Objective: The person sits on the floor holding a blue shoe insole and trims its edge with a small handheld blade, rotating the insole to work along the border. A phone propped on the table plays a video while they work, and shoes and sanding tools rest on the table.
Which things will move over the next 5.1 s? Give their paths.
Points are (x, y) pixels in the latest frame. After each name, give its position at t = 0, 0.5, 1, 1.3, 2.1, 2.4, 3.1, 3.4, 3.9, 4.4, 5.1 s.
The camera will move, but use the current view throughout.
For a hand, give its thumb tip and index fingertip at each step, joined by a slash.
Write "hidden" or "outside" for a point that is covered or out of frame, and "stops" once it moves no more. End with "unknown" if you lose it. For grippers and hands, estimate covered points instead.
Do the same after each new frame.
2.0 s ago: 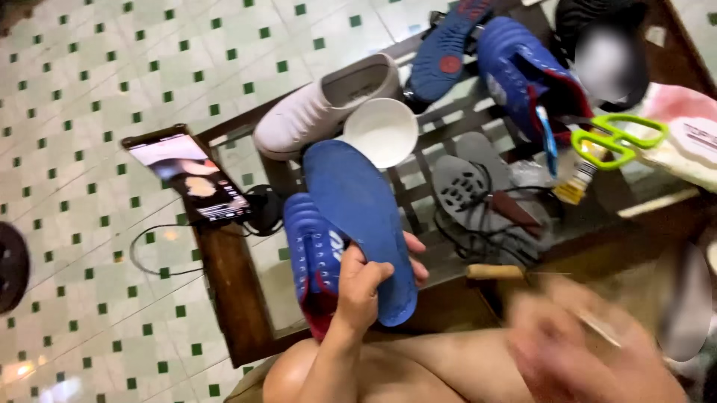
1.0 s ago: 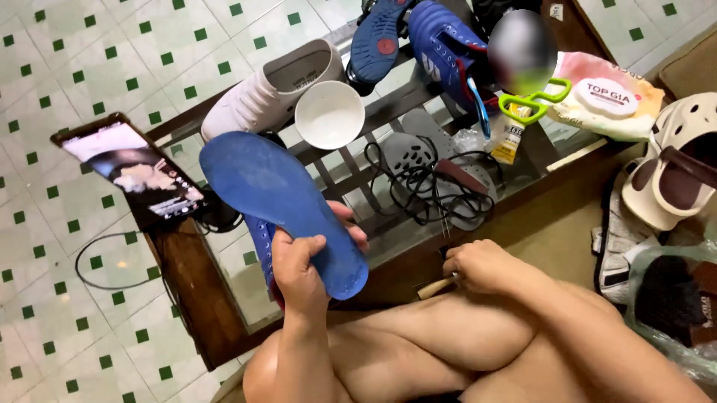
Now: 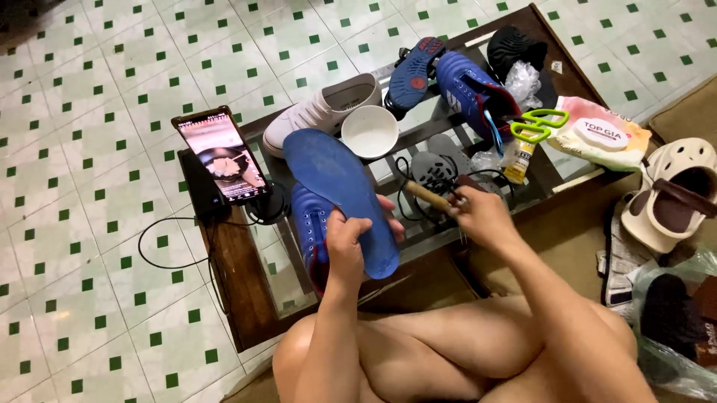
blue shoe insole: (345, 199) (360, 204) (384, 213) (385, 217) (385, 228) (382, 222) (388, 233) (386, 234) (386, 234) (388, 229) (390, 227)
small blade with wooden handle: hidden (459, 172) (419, 231) (405, 233) (412, 247) (398, 252) (404, 259) (400, 255) (399, 254) (399, 248) (398, 247)
awl with wooden handle: (435, 200) (425, 187) (419, 180) (415, 175) stops
left hand: (367, 219)/(384, 202) (369, 220)/(399, 212) (358, 220)/(398, 218) (358, 231)/(387, 221) (349, 233)/(389, 214) (347, 223)/(400, 195) (354, 244)/(391, 223) (351, 246)/(386, 223) (353, 245)/(392, 225) (356, 237)/(403, 215) (360, 234)/(401, 210)
right hand: (453, 217)/(453, 207) (446, 189)/(450, 182) (429, 256)/(415, 228) (425, 264)/(414, 225) (435, 280)/(411, 240) (419, 290)/(402, 251) (421, 292)/(411, 260) (422, 284)/(411, 255) (420, 286)/(403, 259) (418, 274)/(406, 252) (414, 274)/(403, 253)

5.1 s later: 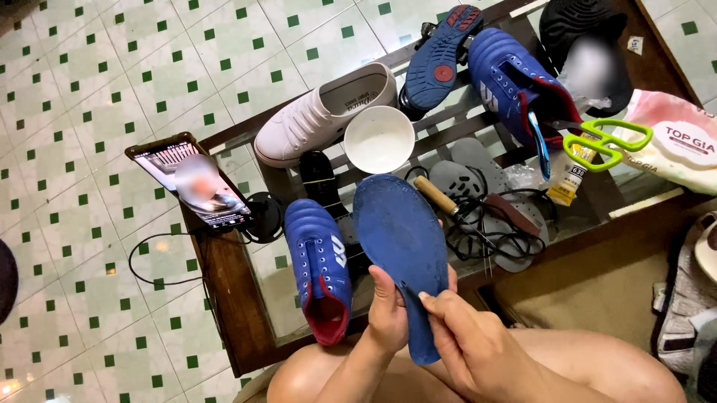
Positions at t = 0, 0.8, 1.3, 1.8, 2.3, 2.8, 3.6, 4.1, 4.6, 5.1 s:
left hand: (371, 272)/(422, 238) (370, 267)/(435, 241) (376, 264)/(423, 239) (373, 265)/(428, 247) (374, 263)/(434, 250) (373, 263)/(432, 249) (371, 260)/(437, 255) (372, 256)/(432, 247) (371, 254)/(429, 241) (378, 259)/(424, 235)

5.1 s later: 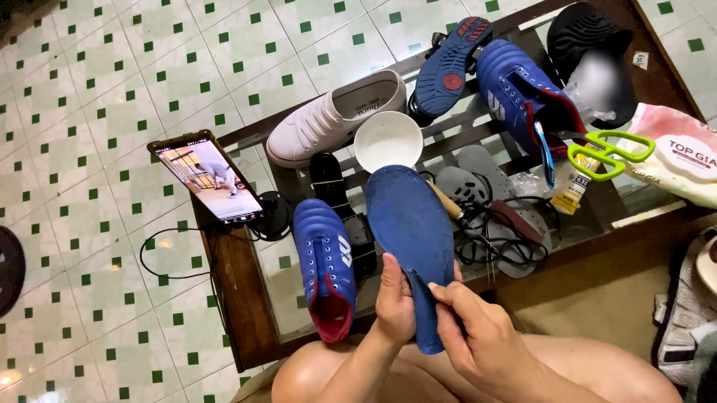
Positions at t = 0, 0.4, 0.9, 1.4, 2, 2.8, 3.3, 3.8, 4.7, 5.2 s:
blue shoe insole: (418, 253) (415, 253) (429, 264) (437, 270) (438, 271) (437, 269) (435, 269) stops
small blade with wooden handle: (427, 284) (428, 282) (456, 288) (452, 291) (451, 288) (449, 277) (446, 284) (452, 288) (437, 295) (443, 289)
left hand: (385, 259)/(430, 237) (383, 258)/(441, 249) (389, 254)/(431, 241) (400, 262)/(444, 259) (403, 265)/(449, 264) (404, 265)/(448, 258) (402, 267)/(447, 256) (395, 272)/(437, 254) stops
right hand: (441, 315)/(433, 294) (443, 312)/(433, 290) (478, 301)/(466, 281) (485, 310)/(465, 287) (488, 307)/(464, 288) (485, 303)/(458, 278) (481, 309)/(454, 285) (468, 307)/(457, 285) (449, 324)/(444, 300) (453, 314)/(448, 297)

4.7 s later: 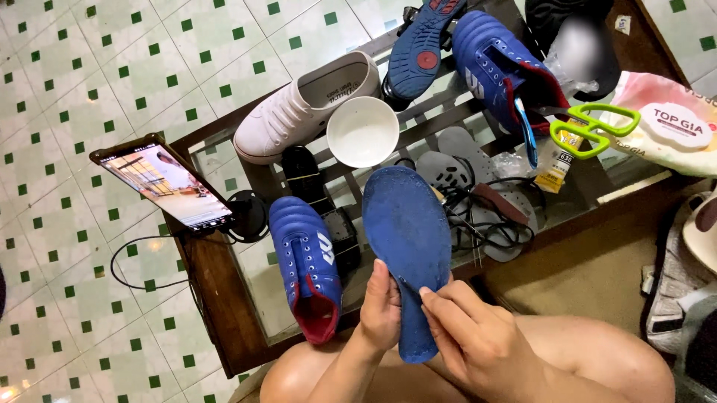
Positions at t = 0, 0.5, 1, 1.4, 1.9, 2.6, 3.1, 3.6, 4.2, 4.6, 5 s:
right hand: (431, 320)/(424, 297) (433, 311)/(426, 294) (433, 320)/(427, 303) (431, 311)/(425, 300) (432, 319)/(424, 308) (433, 312)/(426, 298) (432, 310)/(425, 297) (432, 310)/(425, 298) (428, 308)/(423, 297) (429, 311)/(423, 303) (428, 305)/(423, 295)

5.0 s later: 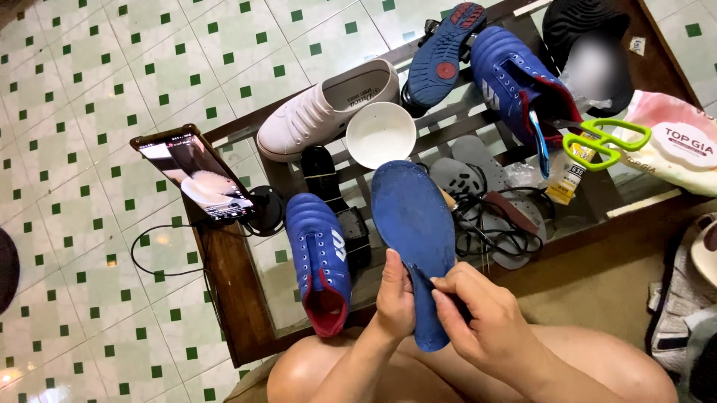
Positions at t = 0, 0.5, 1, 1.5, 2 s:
blue shoe insole: (420, 250) (415, 251) (415, 250) (416, 251) (439, 258)
small blade with wooden handle: (428, 279) (428, 282) (428, 280) (429, 280) (518, 337)
left hand: (388, 254)/(437, 234) (383, 256)/(421, 233) (386, 253)/(430, 234) (385, 256)/(433, 239) (400, 255)/(447, 261)
right hand: (440, 302)/(435, 293) (440, 304)/(435, 290) (438, 301)/(435, 292) (439, 301)/(438, 292) (474, 274)/(471, 263)

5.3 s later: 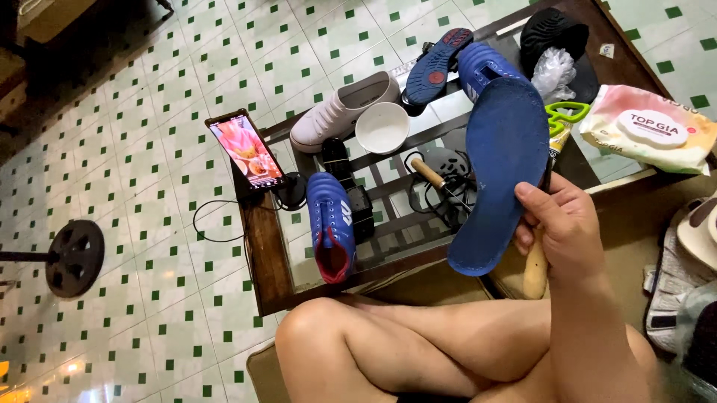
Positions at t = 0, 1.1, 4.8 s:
blue shoe insole: (502, 174) (498, 173) (482, 174)
small blade with wooden handle: (539, 235) (537, 237) (521, 235)
right hand: (525, 191)/(517, 193) (522, 189)/(517, 195) (507, 187)/(501, 189)

